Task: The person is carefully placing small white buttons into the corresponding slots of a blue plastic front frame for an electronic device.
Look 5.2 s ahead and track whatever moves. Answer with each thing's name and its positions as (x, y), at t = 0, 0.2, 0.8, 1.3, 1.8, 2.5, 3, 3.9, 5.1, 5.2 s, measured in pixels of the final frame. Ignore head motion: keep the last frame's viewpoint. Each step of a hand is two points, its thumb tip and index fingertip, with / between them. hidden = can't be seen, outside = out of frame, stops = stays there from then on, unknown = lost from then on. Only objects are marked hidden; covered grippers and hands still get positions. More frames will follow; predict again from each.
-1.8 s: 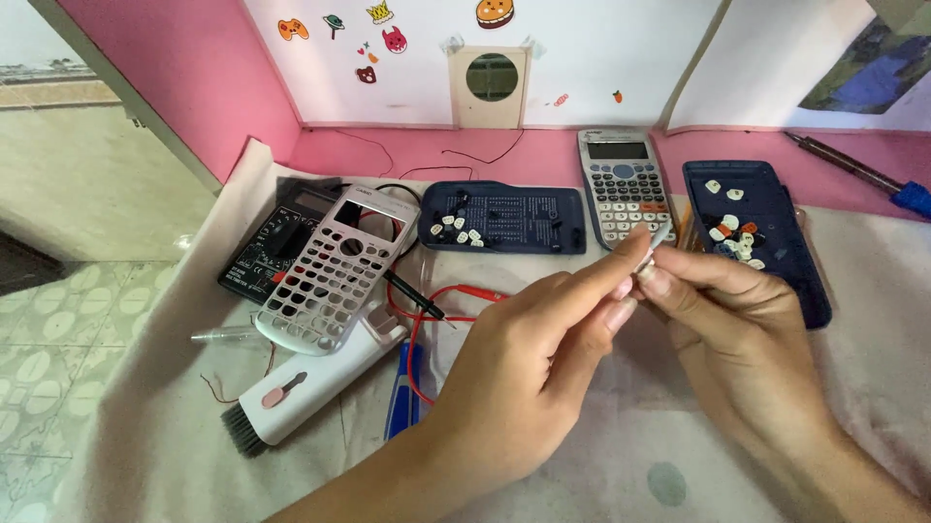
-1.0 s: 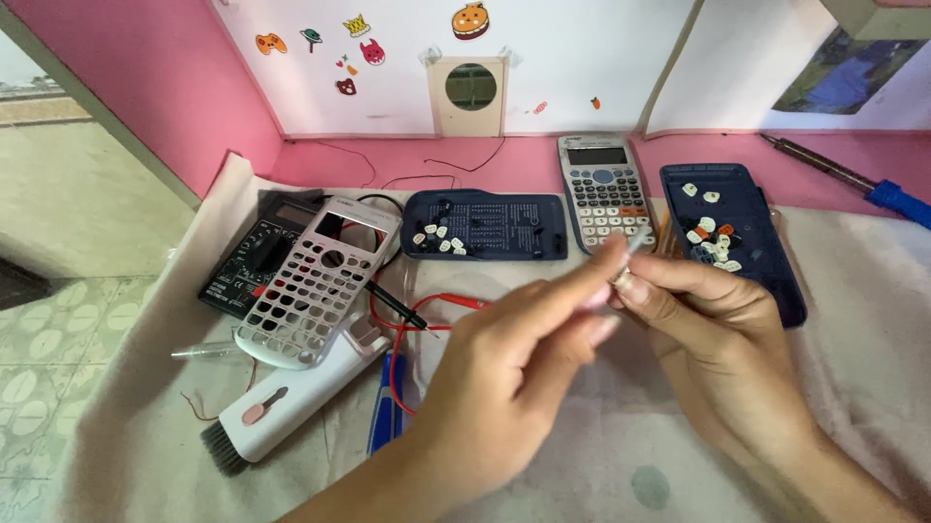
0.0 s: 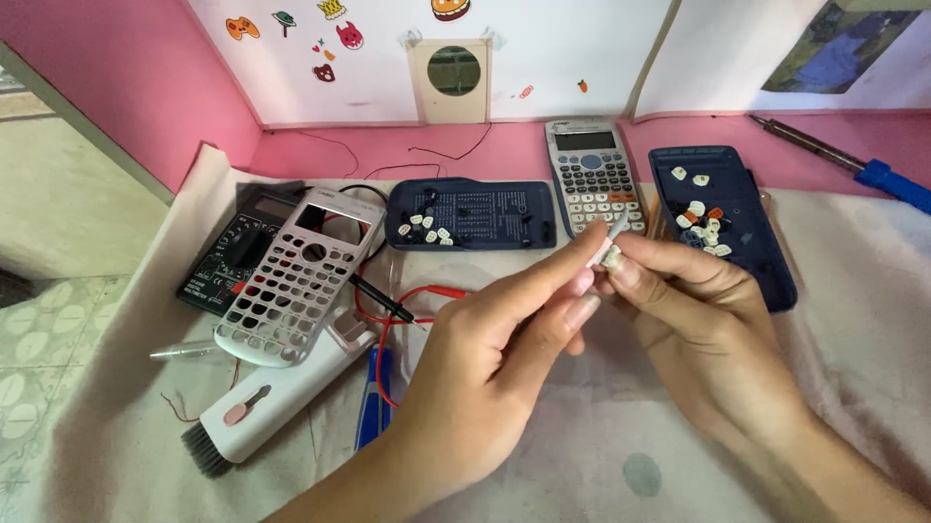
pink cleaning pen with grey tip: (579, 280) (579, 280) (579, 281) (597, 284) (597, 287) (597, 288) (594, 285) (592, 283) (606, 293) (610, 300)
small white calculator button: (611, 257) (610, 260) (607, 267) (623, 269) (616, 281) (633, 264) (610, 275) (619, 269) (631, 270) (637, 271)
left hand: (579, 307)/(596, 234) (581, 310)/(595, 231) (579, 306)/(599, 226) (592, 315)/(615, 235) (593, 317)/(619, 237) (590, 315)/(617, 239) (586, 312)/(609, 236) (588, 313)/(610, 230) (598, 328)/(623, 244) (606, 332)/(632, 249)
right hand: (625, 275)/(619, 240) (622, 279)/(615, 241) (614, 283)/(610, 248) (638, 284)/(633, 256) (619, 290)/(651, 264) (644, 275)/(674, 254) (617, 286)/(631, 263) (626, 289)/(627, 255) (632, 290)/(642, 257) (634, 284)/(616, 287)

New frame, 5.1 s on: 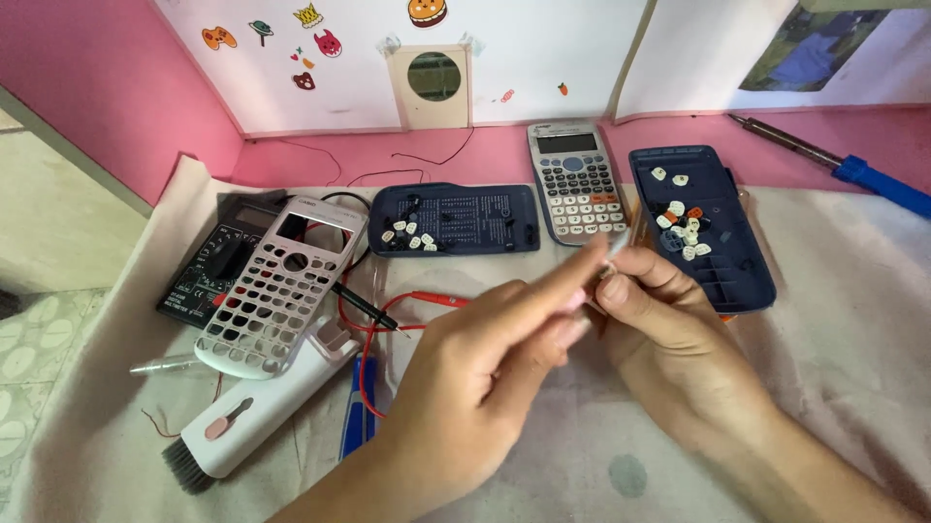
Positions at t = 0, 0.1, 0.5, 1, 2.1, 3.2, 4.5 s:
pink cleaning pen with grey tip: (576, 296) (581, 303) (536, 268) (390, 217) (416, 250) (494, 300) (561, 308)
small white calculator button: (607, 272) (610, 272) (604, 264) (715, 171) hidden hidden hidden
left hand: (569, 331)/(591, 247) (578, 335)/(600, 252) (531, 289)/(552, 216) (409, 221)/(395, 213) (429, 267)/(409, 267) (565, 317)/(541, 287) (576, 326)/(589, 246)
right hand: (608, 291)/(616, 258) (607, 285)/(590, 289) (611, 280)/(595, 256) (714, 180)/(705, 152) (607, 243)/(591, 236) (567, 307)/(542, 279) (598, 280)/(587, 251)

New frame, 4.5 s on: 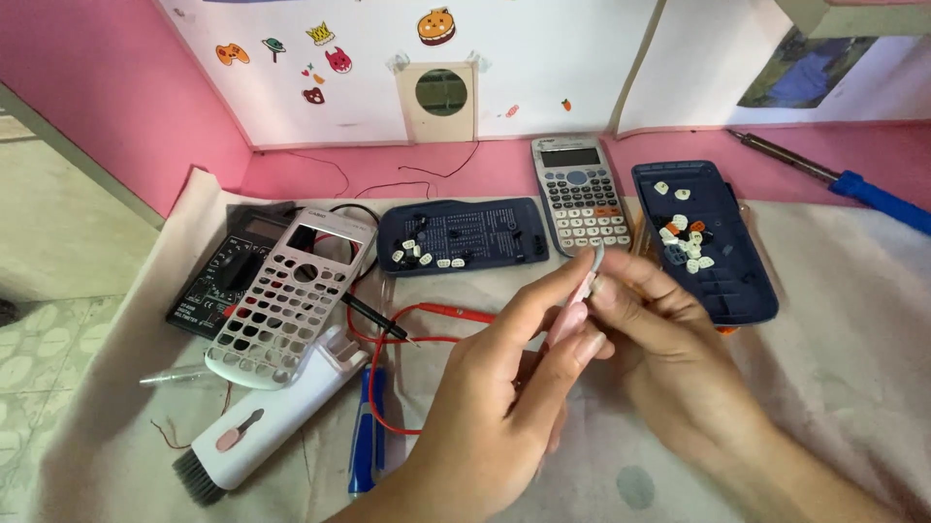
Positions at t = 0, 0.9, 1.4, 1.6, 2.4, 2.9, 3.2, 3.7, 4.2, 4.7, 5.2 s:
pink cleaning pen with grey tip: (569, 318) (569, 319) (568, 317) (574, 317) (575, 325) (578, 326) (572, 322) (565, 320) (561, 315) (560, 310) (427, 198)
left hand: (585, 337)/(596, 258) (589, 341)/(594, 261) (583, 337)/(600, 260) (588, 340)/(601, 254) (593, 348)/(608, 268) (601, 345)/(617, 280) (591, 344)/(608, 274) (583, 337)/(600, 270) (580, 332)/(596, 260) (566, 329)/(594, 270) (439, 227)/(452, 207)
right hand: (602, 291)/(590, 262) (604, 290)/(592, 258) (600, 291)/(583, 262) (601, 294)/(571, 271) (608, 294)/(587, 258) (607, 296)/(592, 258) (606, 294)/(594, 255) (598, 301)/(588, 263) (595, 299)/(581, 266) (588, 297)/(582, 247) (613, 254)/(621, 217)

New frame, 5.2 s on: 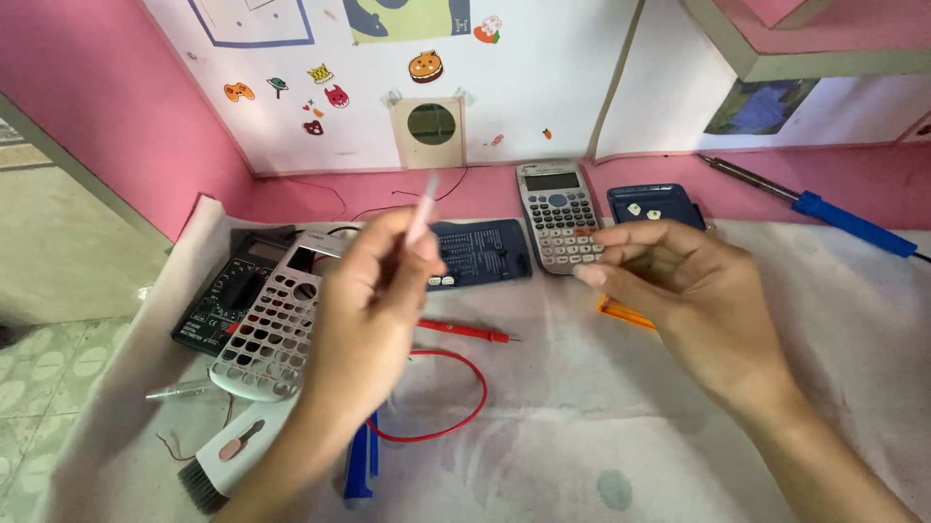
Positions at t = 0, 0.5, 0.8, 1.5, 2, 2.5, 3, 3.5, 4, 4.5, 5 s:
pink cleaning pen with grey tip: (419, 225) (522, 310) (524, 313) (526, 317) (534, 347) (525, 352) (526, 347) (533, 361) (532, 350) (537, 347) (503, 310)
small black calculator button: hidden (562, 297) (565, 297) (575, 298) hidden hidden hidden hidden hidden hidden (608, 295)
left hand: (430, 251)/(442, 232) (540, 327)/(563, 291) (542, 334)/(560, 257) (539, 332)/(560, 263) (533, 361)/(574, 330) (527, 376)/(570, 314) (511, 367)/(567, 299) (525, 399)/(583, 328) (535, 374)/(579, 311) (535, 361)/(584, 307) (502, 294)/(537, 286)
right hand: (588, 273)/(595, 239) (566, 313)/(556, 285) (564, 315)/(544, 285) (568, 318)/(573, 294) (556, 349)/(560, 335) (551, 356)/(550, 343) (555, 350)/(556, 331) (548, 359)/(555, 351) (554, 353)/(554, 337) (558, 353)/(558, 330) (593, 312)/(614, 281)

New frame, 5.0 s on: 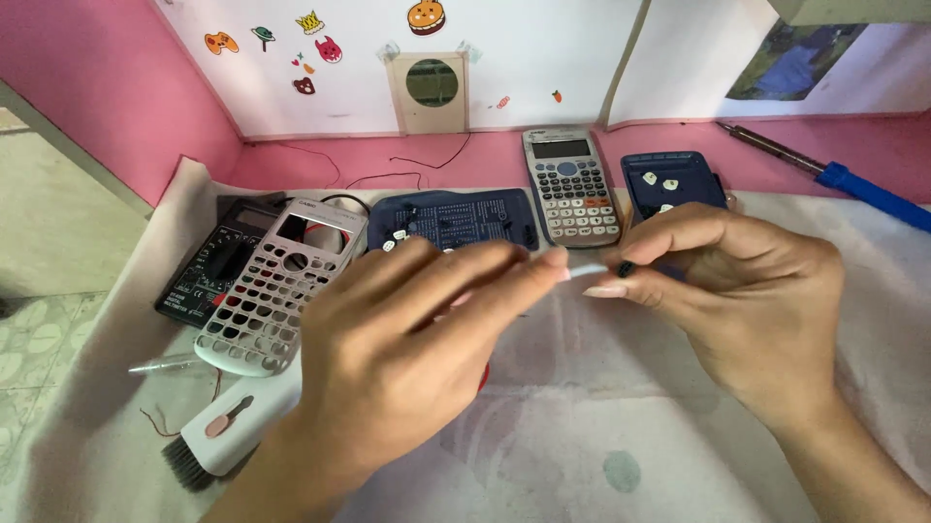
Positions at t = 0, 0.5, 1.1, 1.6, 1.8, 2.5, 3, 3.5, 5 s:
pink cleaning pen with grey tip: (509, 283) (521, 290) (517, 291) (517, 294) (518, 295) (519, 296) (526, 284) (524, 285) (411, 253)
small black calculator button: (624, 269) (607, 280) (594, 281) (589, 283) (590, 282) (591, 277) (569, 272) (571, 274) hidden
left hand: (508, 265)/(549, 256) (529, 282)/(568, 268) (547, 289)/(561, 279) (560, 293)/(555, 283) (561, 290)/(555, 286) (558, 298)/(557, 285) (536, 299)/(557, 263) (533, 294)/(556, 253) (381, 263)/(409, 214)
right hand: (607, 288)/(631, 254) (585, 296)/(611, 265) (577, 294)/(603, 273) (575, 291)/(595, 274) (575, 291)/(593, 271) (582, 283)/(596, 265) (567, 294)/(553, 281) (581, 294)/(571, 268) (692, 223)/(680, 216)

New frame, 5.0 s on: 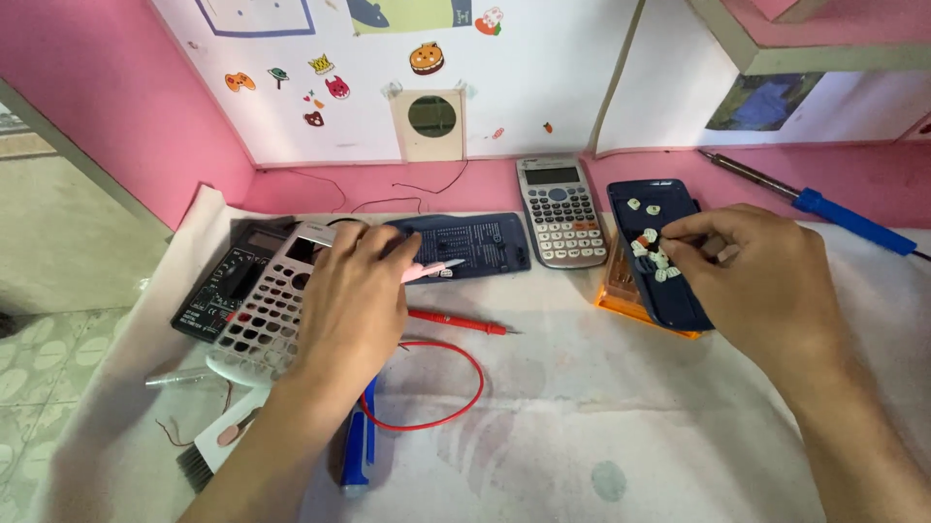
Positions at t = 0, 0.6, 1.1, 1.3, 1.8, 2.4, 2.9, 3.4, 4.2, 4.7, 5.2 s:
pink cleaning pen with grey tip: (415, 272) (399, 272) (397, 265) (394, 266) (404, 268) (403, 281) (413, 285) (422, 279) (477, 297) (484, 312) (513, 300)
small white calculator button: hidden hidden hidden hidden hidden hidden hidden hidden hidden (536, 320) (558, 286)
left hand: (387, 281)/(414, 236) (374, 279)/(410, 272) (395, 271)/(412, 252) (393, 270)/(400, 278) (385, 282)/(403, 278) (399, 293)/(416, 281) (413, 292)/(434, 272) (422, 286)/(430, 277) (517, 307)/(512, 299) (526, 325)/(519, 306) (523, 310)/(541, 248)
right hand: (674, 245)/(663, 238) (626, 239)/(627, 231) (591, 268)/(583, 264) (581, 273)/(572, 269) (571, 281)/(561, 271) (508, 373)/(504, 367) (508, 370)/(505, 365) (511, 371)/(504, 367) (530, 317)/(491, 292) (546, 313)/(508, 302) (570, 282)/(547, 280)

